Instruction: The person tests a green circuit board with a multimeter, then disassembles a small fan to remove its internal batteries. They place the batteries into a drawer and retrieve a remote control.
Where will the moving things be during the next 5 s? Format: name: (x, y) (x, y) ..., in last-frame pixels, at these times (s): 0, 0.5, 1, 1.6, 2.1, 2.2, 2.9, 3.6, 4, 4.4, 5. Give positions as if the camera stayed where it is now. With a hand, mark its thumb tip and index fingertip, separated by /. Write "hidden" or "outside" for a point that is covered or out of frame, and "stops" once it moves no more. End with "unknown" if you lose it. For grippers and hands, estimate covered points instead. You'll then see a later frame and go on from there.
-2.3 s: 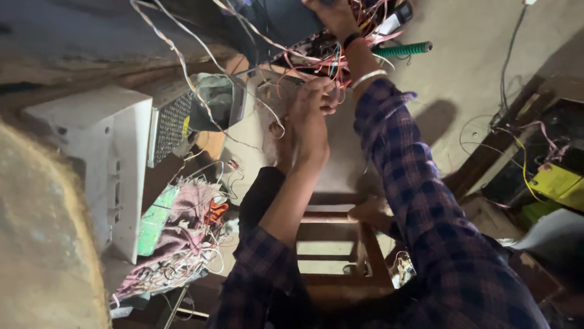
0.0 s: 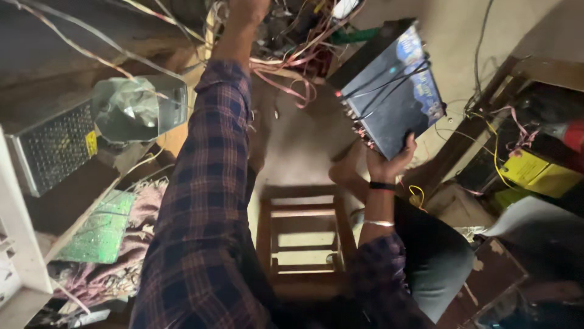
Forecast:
black amplifier box with blue label: (388, 87) (410, 84) (410, 86) outside outside stops
black charger with white cable: hidden hidden hidden (262, 76) (261, 48) (272, 53) (506, 283) outside outside outside outside
right hand: (420, 130)/(409, 112) (436, 130)/(424, 106) (432, 136)/(423, 119) outside outside (284, 41)/(290, 3) (505, 286)/(495, 237) outside outside outside outside

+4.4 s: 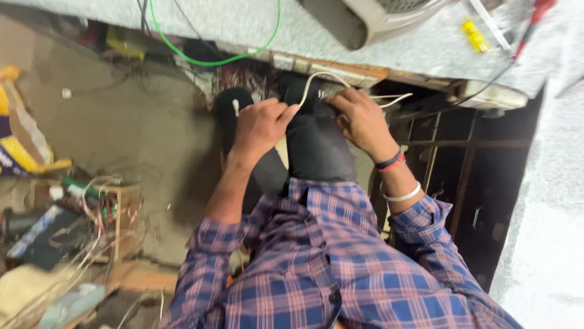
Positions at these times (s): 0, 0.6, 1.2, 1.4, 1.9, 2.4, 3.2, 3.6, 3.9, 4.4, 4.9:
black charger with white cable: (328, 101) (361, 116) (347, 113) (346, 111) (347, 99) (344, 105) (354, 94) stops
small grey fan: (383, 11) (383, 11) (383, 11) (383, 11) (383, 11) (383, 11) (383, 11) (383, 11) outside outside outside
left hand: (292, 109)/(282, 115) (329, 129)/(330, 109) (315, 147)/(315, 130) (317, 147)/(316, 130) (316, 140)/(316, 121) (302, 99)/(305, 82) (383, 77)/(398, 60) (365, 28)/outside (353, 27)/outside (351, 30)/outside outside
right hand: (337, 123)/(327, 103) (376, 119)/(364, 97) (348, 114)/(341, 101) (347, 113)/(342, 97) (351, 104)/(342, 82) (333, 84)/(335, 83) (361, 74)/(368, 55) (391, 7)/outside outside outside outside

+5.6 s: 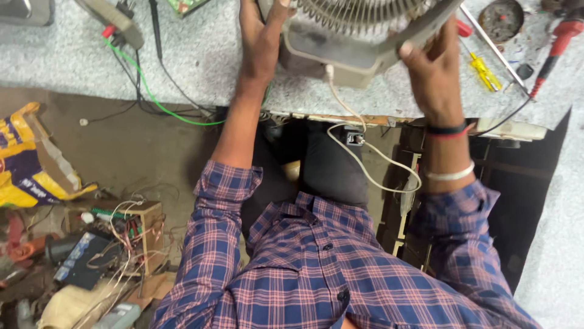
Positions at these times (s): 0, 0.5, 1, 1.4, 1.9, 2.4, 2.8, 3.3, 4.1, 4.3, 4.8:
small grey fan: (360, 14) (341, 13) (345, 14) (344, 12) (345, 5) (347, 1) outside outside outside (337, 9) outside
left hand: (285, 3)/outside (284, 15)/outside outside/(286, 9) outside/(286, 8) outside outside outside (286, 1)/outside (280, 5)/outside (277, 0)/outside (281, 3)/outside
right hand: (403, 52)/(432, 1) (407, 25)/outside outside outside outside (415, 5)/outside (415, 0)/outside (410, 14)/(401, 2) (398, 59)/(402, 52) (410, 83)/(414, 77) (342, 48)/(346, 35)

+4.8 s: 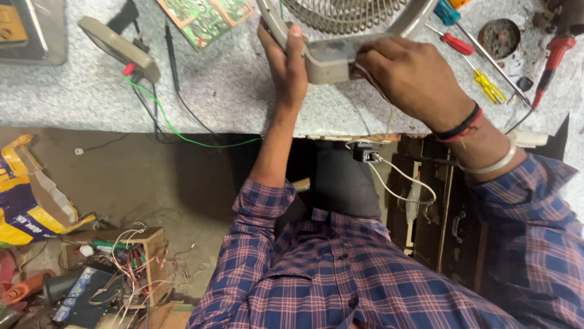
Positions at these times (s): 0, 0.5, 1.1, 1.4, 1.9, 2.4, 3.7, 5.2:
small grey fan: (347, 14) outside outside outside (405, 19) (375, 34) (354, 45) (325, 51)
left hand: (294, 33)/(275, 12) (304, 37)/(278, 10) (295, 41)/(271, 16) (302, 52)/(274, 23) (342, 110)/(303, 74) (301, 80)/(265, 45) (278, 64)/(281, 45) (249, 55)/(250, 47)
right hand: (360, 73)/(363, 62) (373, 93)/(382, 83) (490, 69)/(503, 50) (465, 46)/(469, 17) (471, 15)/outside outside (464, 20)/(456, 33) (471, 48)/(474, 43)

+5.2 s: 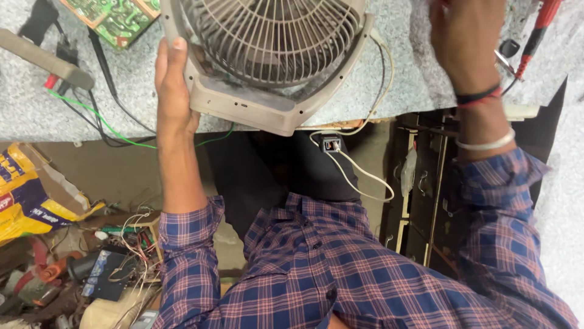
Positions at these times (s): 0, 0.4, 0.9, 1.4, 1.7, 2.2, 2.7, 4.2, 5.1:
small grey fan: (269, 27) (290, 16) (291, 0) (285, 18) (285, 17) (290, 4) stops
red-handled screwdriver: hidden outside outside outside outside outside (368, 48) (372, 25) (374, 38)
left hand: (177, 46)/(184, 33) (193, 20)/outside (324, 105)/(332, 78) (326, 107)/(332, 84) (328, 106)/(332, 83) (326, 101)/(331, 77) (329, 100)/(329, 69) (356, 53)/outside (352, 54)/outside
right hand: (441, 7)/outside (450, 6)/outside (416, 42)/outside (425, 60)/(437, 17) (396, 60)/(408, 25) (388, 51)/(419, 50) (391, 47)/(411, 44) (381, 37)/(396, 21) (383, 42)/(420, 37)

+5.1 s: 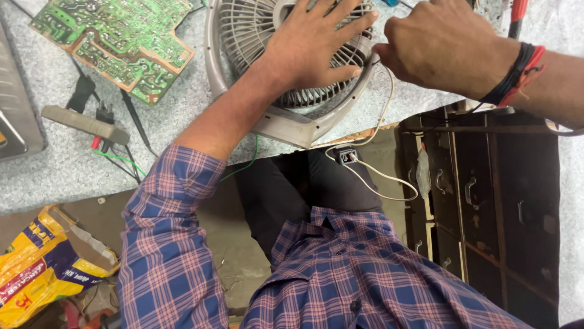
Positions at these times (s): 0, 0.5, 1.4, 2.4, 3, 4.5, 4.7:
small grey fan: (292, 41) (293, 37) (290, 40) (293, 42) (293, 40) (309, 73) (309, 73)
red-handled screwdriver: (387, 55) (381, 57) (391, 49) (390, 49) hidden (400, 68) (392, 87)
left hand: (355, 72)/(376, 12) (357, 73)/(375, 12) (354, 73)/(373, 14) (356, 73)/(374, 12) (356, 71)/(371, 12) (292, 87)/(277, 65) (236, 149)/(227, 138)
right hand: (382, 57)/(413, 48) (381, 56)/(415, 49) (384, 64)/(399, 42) (383, 61)/(400, 38) (382, 54)/(388, 34) (383, 82)/(395, 70) (371, 90)/(389, 90)

